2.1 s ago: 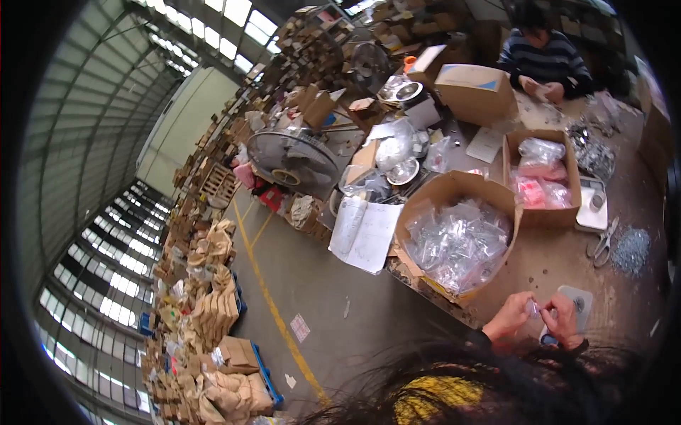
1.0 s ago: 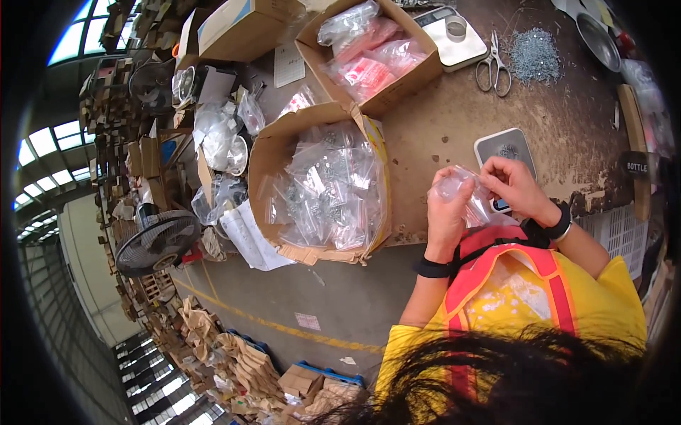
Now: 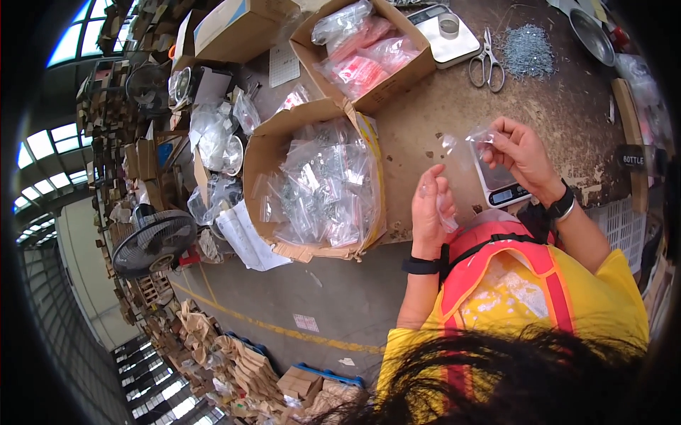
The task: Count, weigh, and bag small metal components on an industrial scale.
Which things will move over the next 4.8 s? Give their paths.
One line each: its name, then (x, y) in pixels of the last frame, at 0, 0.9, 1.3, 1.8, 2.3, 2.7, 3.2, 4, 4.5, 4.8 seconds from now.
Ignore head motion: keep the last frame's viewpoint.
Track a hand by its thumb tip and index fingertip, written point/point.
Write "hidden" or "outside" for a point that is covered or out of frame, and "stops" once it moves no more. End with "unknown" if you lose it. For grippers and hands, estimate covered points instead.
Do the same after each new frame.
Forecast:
small clear measuring cup: (504, 148) (504, 148) (504, 148) (483, 174) (474, 177) (466, 168) (506, 128) (548, 80) (499, 160) (503, 158)
bunch of empty clear zip bags: (441, 207) (451, 197) (429, 194) (443, 184) (456, 194) (448, 192) (433, 193) (432, 197) (430, 202) (434, 205)
small clear zip bag: (465, 143) (467, 183) (456, 176) (445, 169) (459, 179) (457, 178) (454, 177) (452, 180) (453, 191) (453, 199)
left hand: (434, 178)/(435, 166) (461, 177)/(455, 180) (436, 182)/(434, 176) (442, 175)/(437, 171) (458, 187)/(455, 182) (452, 189)/(450, 174) (444, 186)/(444, 177) (444, 189)/(445, 181) (443, 196)/(443, 196) (450, 198)/(448, 192)
right hand: (491, 133)/(486, 136) (475, 171)/(479, 165) (506, 170)/(513, 144) (485, 192)/(481, 160) (474, 192)/(478, 168) (468, 182)/(482, 167) (558, 34)/(550, 23) (550, 92)/(549, 70) (500, 182)/(494, 159) (466, 202)/(465, 196)

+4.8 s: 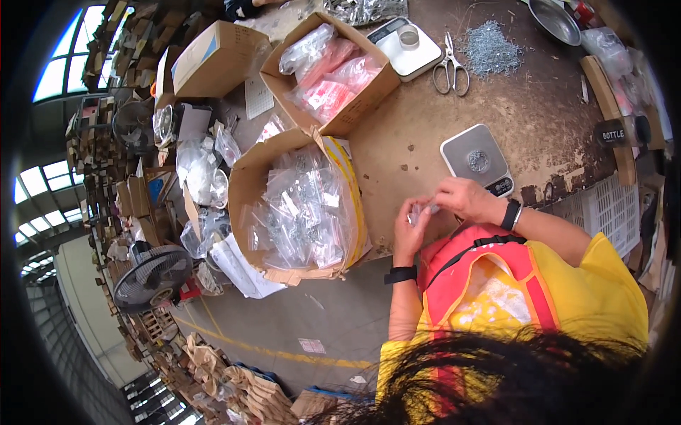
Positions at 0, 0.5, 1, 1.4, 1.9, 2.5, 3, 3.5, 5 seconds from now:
small clear measuring cup: (478, 160) (478, 160) (478, 160) (478, 160) (478, 160) (516, 98) (516, 73) (519, 80) (478, 164)
bunch of empty clear zip bags: (413, 217) (415, 214) (425, 210) (421, 216) (406, 212) (451, 181) (447, 191) (465, 184) (334, 254)
small clear zip bag: (430, 208) (437, 203) (442, 202) (434, 203) (425, 197) (479, 164) (479, 164) (480, 165) (383, 188)
left hand: (428, 207)/(426, 202) (425, 201)/(425, 201) (438, 202)/(437, 200) (432, 204)/(434, 202) (419, 198)/(423, 196) (461, 173)/(457, 163) (460, 185)/(454, 173) (475, 182)/(469, 164) (341, 217)/(334, 214)
right hand: (444, 209)/(441, 204) (450, 194)/(449, 185) (450, 196)/(447, 186) (446, 200)/(447, 195) (485, 176)/(482, 139) (516, 108)/(517, 84) (517, 82)/(516, 61) (517, 90)/(520, 69) (482, 180)/(478, 147)

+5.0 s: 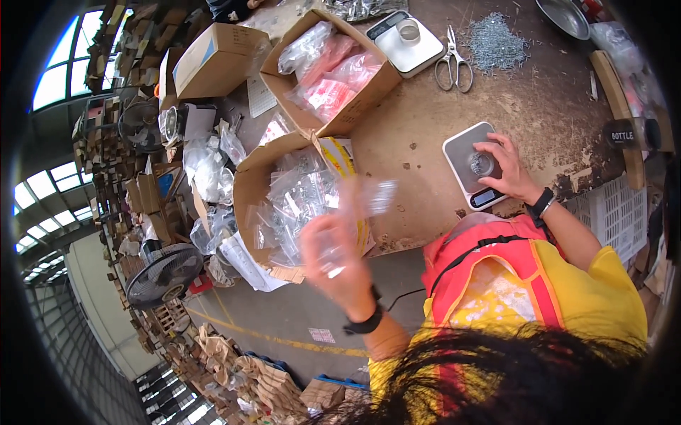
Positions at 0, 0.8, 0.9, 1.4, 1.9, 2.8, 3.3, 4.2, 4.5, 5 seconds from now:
small clear measuring cup: (481, 164) hidden hidden hidden hidden (454, 198) (446, 192) (513, 48) (529, 68) (481, 154)
bunch of empty clear zip bags: (331, 260) (442, 180) (439, 183) (445, 184) (442, 198) (432, 200) (434, 211) (414, 206) (410, 209) (416, 204)
small clear zip bag: hidden (465, 172) (464, 167) (469, 183) (463, 188) (439, 186) (438, 197) (431, 194) (432, 194) (437, 188)
left hand: (337, 224)/(330, 221) (451, 160)/(458, 154) (450, 165)/(456, 160) (466, 175)/(460, 167) (463, 187)/(457, 187) (430, 193)/(424, 190) (440, 201)/(435, 199) (425, 195)/(426, 192) (422, 197)/(424, 196) (426, 194)/(424, 197)
right hand: (486, 180)/(481, 147) (470, 163)/(472, 165) (476, 155)/(476, 158) (471, 165)/(464, 156) (465, 183)/(472, 179) (457, 213)/(449, 180) (446, 205)/(453, 180) (513, 58)/(516, 42) (527, 80)/(529, 59) (484, 171)/(478, 146)

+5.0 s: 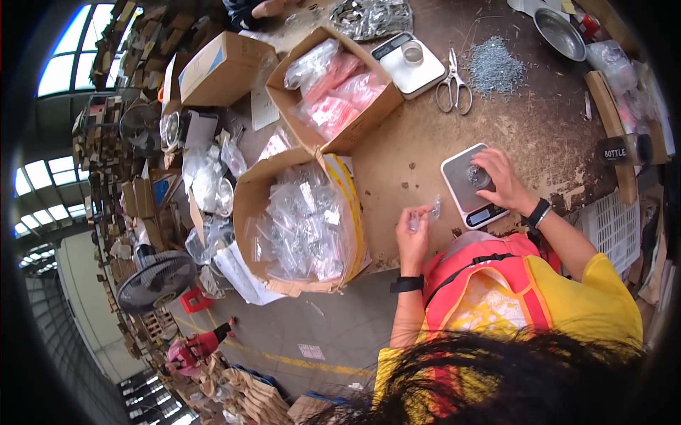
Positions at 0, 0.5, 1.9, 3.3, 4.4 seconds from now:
bunch of empty clear zip bags: (414, 222) (416, 229) (421, 228) (408, 242) (426, 222)
left hand: (424, 213)/(422, 216) (426, 219)/(424, 217) (432, 217)/(434, 216) (390, 220)/(407, 208) (440, 209)/(438, 210)
right hand: (481, 192)/(476, 167) (446, 218)/(446, 211) (446, 215)/(446, 208) (438, 232)/(437, 219) (456, 200)/(459, 194)

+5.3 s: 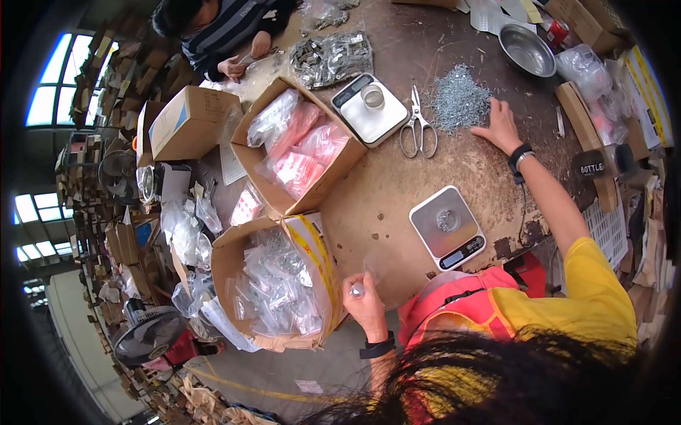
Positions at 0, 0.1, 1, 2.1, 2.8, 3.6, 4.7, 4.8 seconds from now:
bunch of empty clear zip bags: (358, 289) (362, 287) (367, 290) (368, 285) stops
left hand: (366, 272)/(365, 278) (373, 270)/(371, 275) (376, 275)/(374, 280) stops
right hand: (478, 123)/(492, 102) (473, 118)/(482, 97) (463, 211)/(451, 206) (485, 196)/(486, 188) (464, 221)/(467, 215) (463, 208)/(465, 202) (474, 171)/(471, 160) (479, 173)/(477, 159)

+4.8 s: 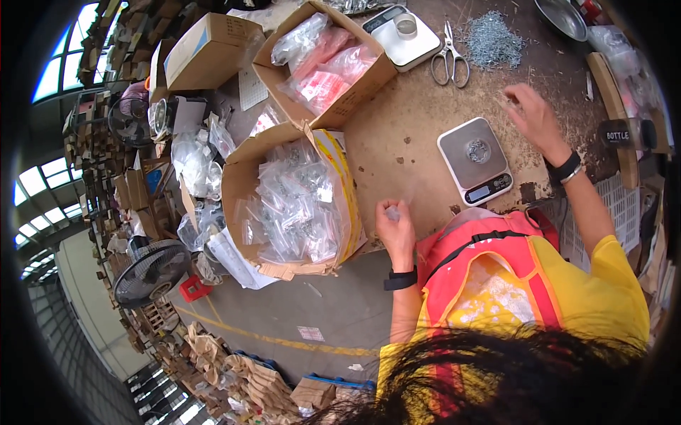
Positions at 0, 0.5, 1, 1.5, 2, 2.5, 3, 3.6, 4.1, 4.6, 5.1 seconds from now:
small clear measuring cup: (478, 151) (478, 151) (478, 151) (478, 151) (478, 151) (478, 151) (478, 151) (456, 181) (445, 179) (448, 142) hidden
bunch of empty clear zip bags: (393, 214) (391, 212) (395, 212) (393, 211) (391, 212) (391, 211) (395, 206) (418, 190) (427, 200) (420, 192) (402, 199)
small clear zip bag: (405, 192) (405, 192) (406, 193) (406, 192) (405, 192) (406, 191) (404, 189) (422, 175) (429, 180) (431, 180) (422, 185)
left hand: (401, 201)/(397, 205) (400, 201)/(395, 205) (403, 201)/(397, 205) (402, 200)/(396, 205) (400, 201)/(395, 206) (401, 200)/(396, 206) (401, 197)/(396, 203) (420, 183)/(413, 183) (430, 192)/(426, 188) (428, 188)/(424, 177) (414, 192)/(414, 196)
right hand: (511, 106)/(510, 91) (519, 147)/(520, 129) (485, 152)/(487, 145) (479, 151)/(479, 145) (516, 117)/(517, 105) (521, 141)/(522, 125) (482, 163)/(484, 121) (459, 192)/(454, 161) (445, 192)/(446, 169) (444, 158)/(452, 137) (547, 50)/(542, 38)

